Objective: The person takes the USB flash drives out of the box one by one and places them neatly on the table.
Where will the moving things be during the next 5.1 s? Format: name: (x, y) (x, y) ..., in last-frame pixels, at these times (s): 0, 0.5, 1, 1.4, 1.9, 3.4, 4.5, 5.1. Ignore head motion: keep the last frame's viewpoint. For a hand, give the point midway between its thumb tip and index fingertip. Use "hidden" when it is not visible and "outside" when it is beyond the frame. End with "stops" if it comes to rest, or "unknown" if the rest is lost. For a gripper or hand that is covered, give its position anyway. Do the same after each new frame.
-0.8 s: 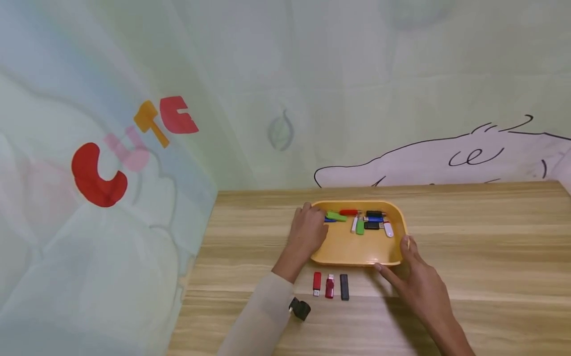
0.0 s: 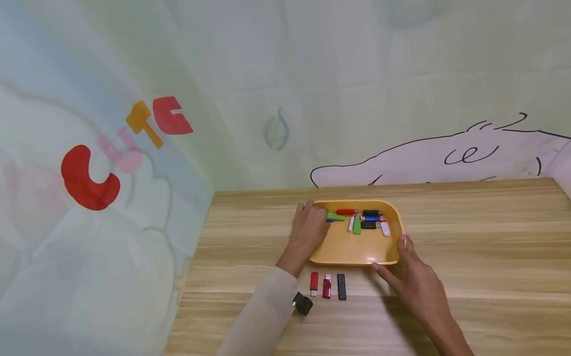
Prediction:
long green USB flash drive: (335, 217) (340, 219) (341, 220) (340, 220) (340, 220) (333, 232) (335, 240) (341, 251)
left hand: (314, 220) (323, 218) (325, 219) (324, 221) (324, 220) (320, 233) (324, 242) (331, 253)

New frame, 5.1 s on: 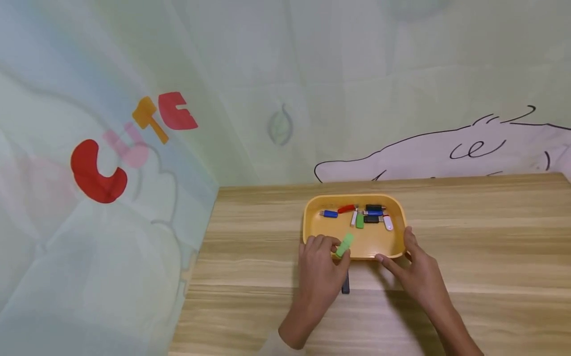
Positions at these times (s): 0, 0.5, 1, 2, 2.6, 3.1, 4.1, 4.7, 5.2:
long green USB flash drive: (344, 245) (352, 257) (356, 267) (358, 275) (358, 273) (359, 273) stops
left hand: (334, 248) (340, 260) (345, 270) (347, 277) (346, 276) (347, 276) (353, 277) stops

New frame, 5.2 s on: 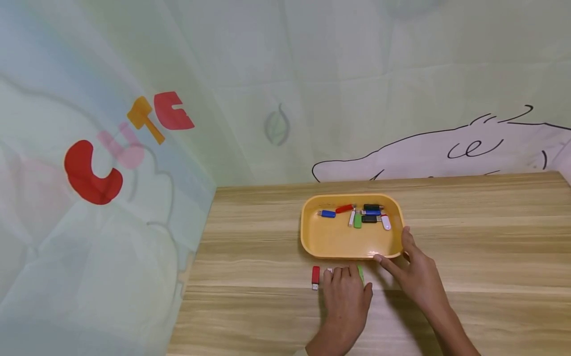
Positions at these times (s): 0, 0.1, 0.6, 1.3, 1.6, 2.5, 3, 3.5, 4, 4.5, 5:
left hand: (350, 278) (350, 278) (350, 278) (350, 278) (350, 274) (331, 239) (324, 227) (319, 219) (316, 214) stops

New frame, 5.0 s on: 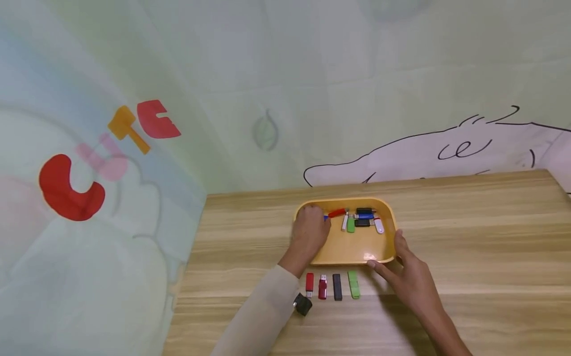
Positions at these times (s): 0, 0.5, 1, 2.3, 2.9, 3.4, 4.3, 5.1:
blue USB flash drive: (326, 218) (327, 218) (326, 219) (331, 224) (336, 227) (341, 234) (355, 252) (363, 269)
left hand: (313, 219) (313, 219) (314, 222) (320, 223) (327, 228) (332, 235) (346, 251) (354, 270)

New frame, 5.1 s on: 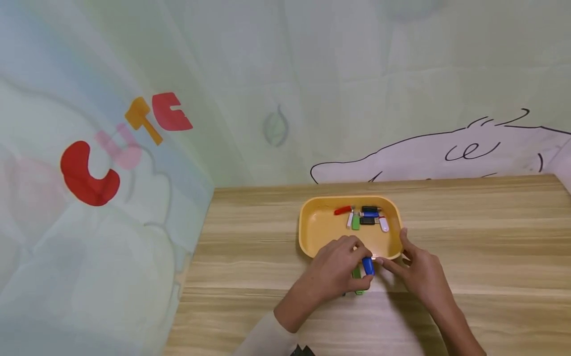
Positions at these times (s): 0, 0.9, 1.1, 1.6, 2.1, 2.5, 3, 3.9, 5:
blue USB flash drive: (368, 265) (375, 281) (375, 283) (376, 284) (376, 286) (376, 286) (376, 287) (373, 283) (373, 283)
left hand: (358, 266) (366, 280) (365, 282) (365, 282) (364, 282) (364, 281) (362, 282) (366, 283) (346, 240)

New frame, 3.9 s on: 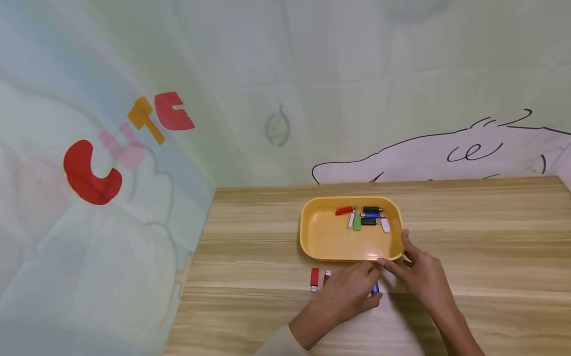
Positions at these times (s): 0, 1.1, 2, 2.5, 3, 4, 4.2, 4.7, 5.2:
left hand: (367, 283) (347, 241) (338, 221) (343, 220) (345, 221) (341, 222) (339, 222) stops

